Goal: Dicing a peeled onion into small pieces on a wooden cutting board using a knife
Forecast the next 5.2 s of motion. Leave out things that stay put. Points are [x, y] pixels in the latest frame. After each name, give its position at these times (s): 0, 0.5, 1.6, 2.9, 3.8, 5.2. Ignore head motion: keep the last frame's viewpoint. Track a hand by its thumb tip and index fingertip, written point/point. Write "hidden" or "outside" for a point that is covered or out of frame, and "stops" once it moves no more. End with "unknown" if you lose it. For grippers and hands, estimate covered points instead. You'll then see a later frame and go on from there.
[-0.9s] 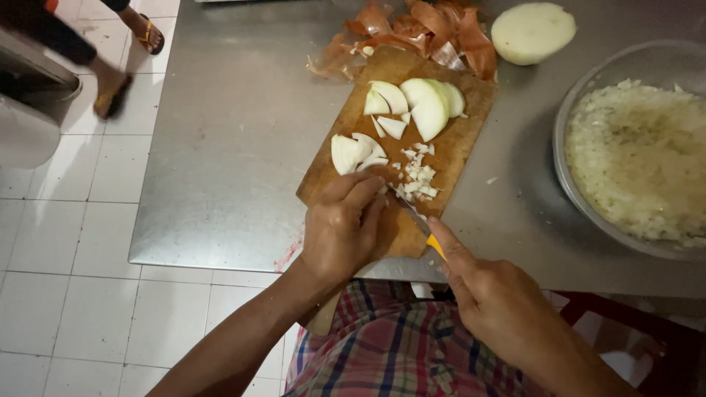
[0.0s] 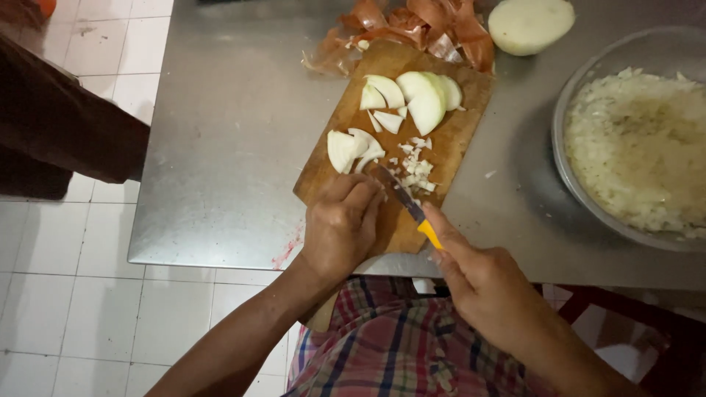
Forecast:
left hand: [377, 189]/[377, 193] [378, 187]/[380, 192] [366, 202]/[369, 183] [379, 203]/[371, 170] [376, 196]/[380, 182] [371, 203]/[368, 186]

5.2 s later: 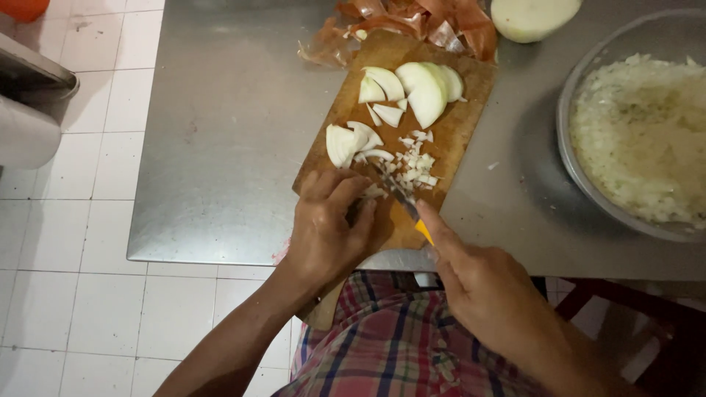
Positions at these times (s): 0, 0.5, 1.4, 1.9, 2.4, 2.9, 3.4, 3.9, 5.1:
small knife with yellow handle: [413, 214] [396, 208] [398, 209] [400, 210] [402, 210] [400, 216] [408, 214] [395, 217] [408, 222]
small onion slice: [372, 193] hidden hidden [377, 190] [377, 190] [374, 189] [371, 189] hidden [358, 177]
left hand: [371, 198]/[368, 181] [380, 193]/[374, 203] [368, 192]/[372, 187] [372, 190]/[374, 185] [370, 190]/[373, 186] [378, 193]/[372, 200] [369, 190]/[372, 185] [375, 191]/[369, 197] [358, 196]/[362, 182]
right hand: [437, 261]/[419, 203] [418, 256]/[402, 192] [420, 253]/[405, 198] [424, 260]/[406, 199] [425, 253]/[407, 198] [425, 270]/[408, 211] [430, 264]/[416, 206] [425, 274]/[402, 211] [427, 269]/[415, 209]

